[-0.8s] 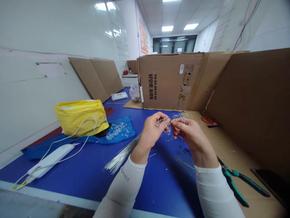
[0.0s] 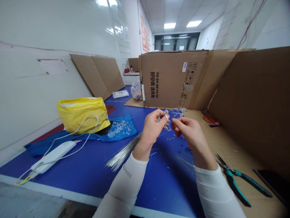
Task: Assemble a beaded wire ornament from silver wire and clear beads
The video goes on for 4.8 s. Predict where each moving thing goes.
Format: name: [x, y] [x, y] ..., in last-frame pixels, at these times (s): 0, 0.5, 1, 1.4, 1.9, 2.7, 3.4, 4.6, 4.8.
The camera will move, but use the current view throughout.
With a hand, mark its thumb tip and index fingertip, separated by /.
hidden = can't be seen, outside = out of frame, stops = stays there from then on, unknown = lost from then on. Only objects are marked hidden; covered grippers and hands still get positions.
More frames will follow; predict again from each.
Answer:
beaded silver wire ornament: [170, 118] [168, 112] [168, 111] [169, 112] [170, 116] [172, 118] stops
left hand: [170, 116]/[168, 118] [170, 116]/[166, 117] [170, 116]/[166, 117] [170, 115]/[166, 116] [172, 116]/[168, 117] [174, 116]/[170, 118] [176, 117]/[172, 119] [174, 117]/[174, 117] [174, 118]/[174, 116]
right hand: [171, 118]/[173, 127] [173, 119]/[175, 123] [175, 118]/[175, 120] [174, 119]/[174, 121] [173, 120]/[174, 119] [172, 122]/[174, 126] [173, 122]/[174, 127] [175, 124]/[177, 128] [174, 123]/[177, 127]

